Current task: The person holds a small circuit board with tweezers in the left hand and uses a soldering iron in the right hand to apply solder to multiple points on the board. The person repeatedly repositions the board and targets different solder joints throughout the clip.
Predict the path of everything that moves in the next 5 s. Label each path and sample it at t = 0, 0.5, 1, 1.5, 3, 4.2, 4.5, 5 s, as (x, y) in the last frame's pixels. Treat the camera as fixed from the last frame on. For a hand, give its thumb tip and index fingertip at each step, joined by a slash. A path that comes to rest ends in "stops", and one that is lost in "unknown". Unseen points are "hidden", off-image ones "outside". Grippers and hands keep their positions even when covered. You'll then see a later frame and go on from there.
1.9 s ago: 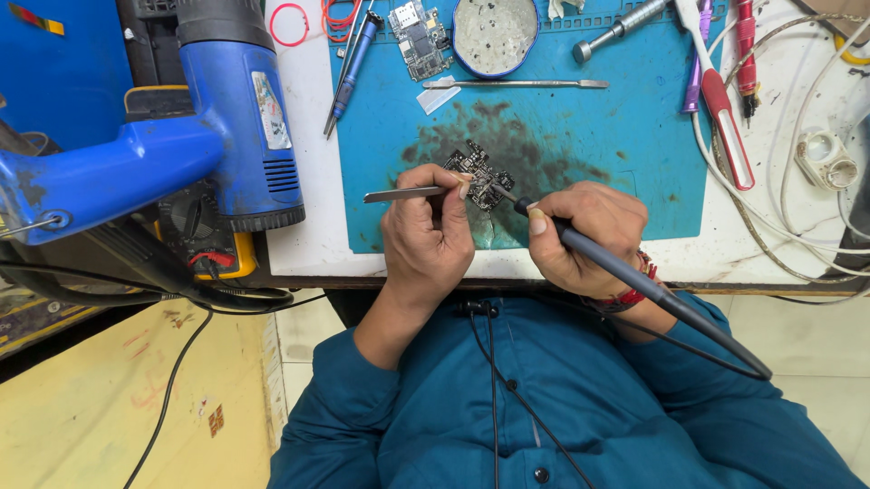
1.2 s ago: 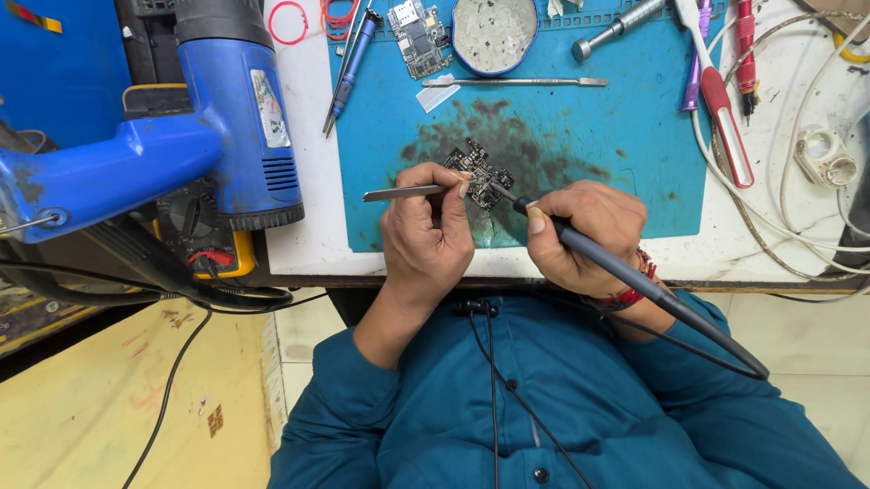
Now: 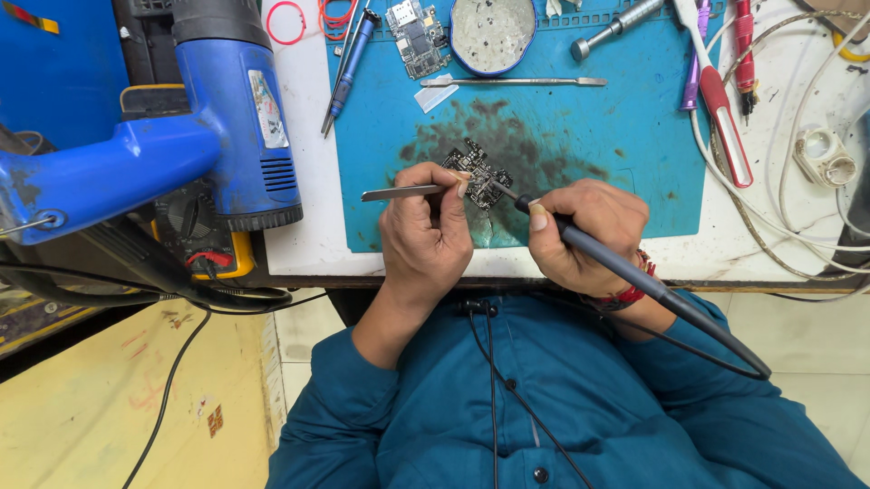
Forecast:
metal tweezers: (413, 192) (415, 191) (415, 191) (413, 192) (413, 191) (407, 188) (394, 189) (370, 199)
grey soldering iron: (582, 240) (582, 240) (582, 243) (581, 243) (578, 247) (608, 220) (627, 197) (514, 208)
left hand: (461, 183)/(447, 176) (463, 183)/(449, 176) (462, 182)/(448, 175) (462, 183)/(448, 176) (461, 183)/(447, 177) (457, 179)/(441, 169) (438, 180)/(422, 167) (408, 187)/(386, 176)
right hand: (535, 203)/(548, 209) (535, 203)/(549, 209) (536, 204)/(548, 210) (536, 205)/(547, 211) (535, 206)/(545, 213) (559, 168)/(568, 174) (555, 159)/(566, 160) (496, 197)/(481, 155)

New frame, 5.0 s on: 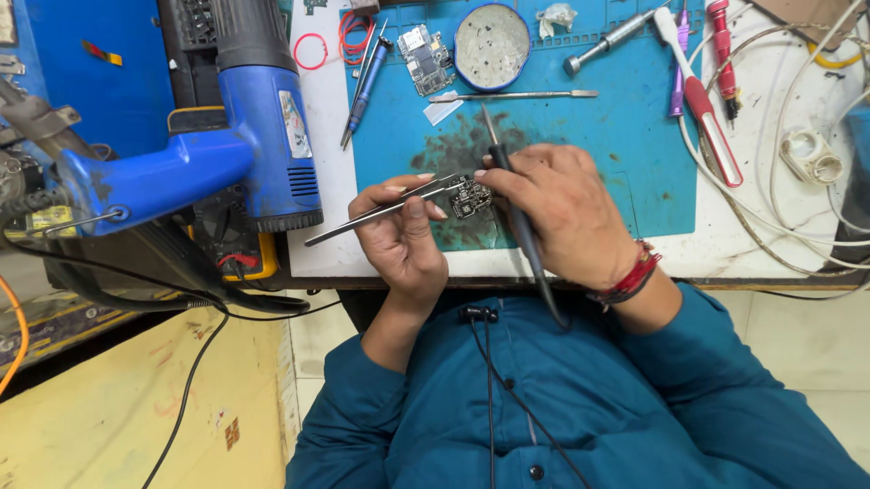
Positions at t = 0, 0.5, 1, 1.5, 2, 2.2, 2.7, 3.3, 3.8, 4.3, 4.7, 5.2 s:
metal tweezers: (383, 211) (415, 202) (426, 206) stops
grey soldering iron: (518, 217) (587, 242) (581, 258) stops
left hand: (419, 199)/(398, 190) (464, 191)/(451, 182) (470, 195)/(457, 188) stops
right hand: (501, 207)/(485, 168) (539, 203)/(553, 177) (533, 222)/(542, 219) stops

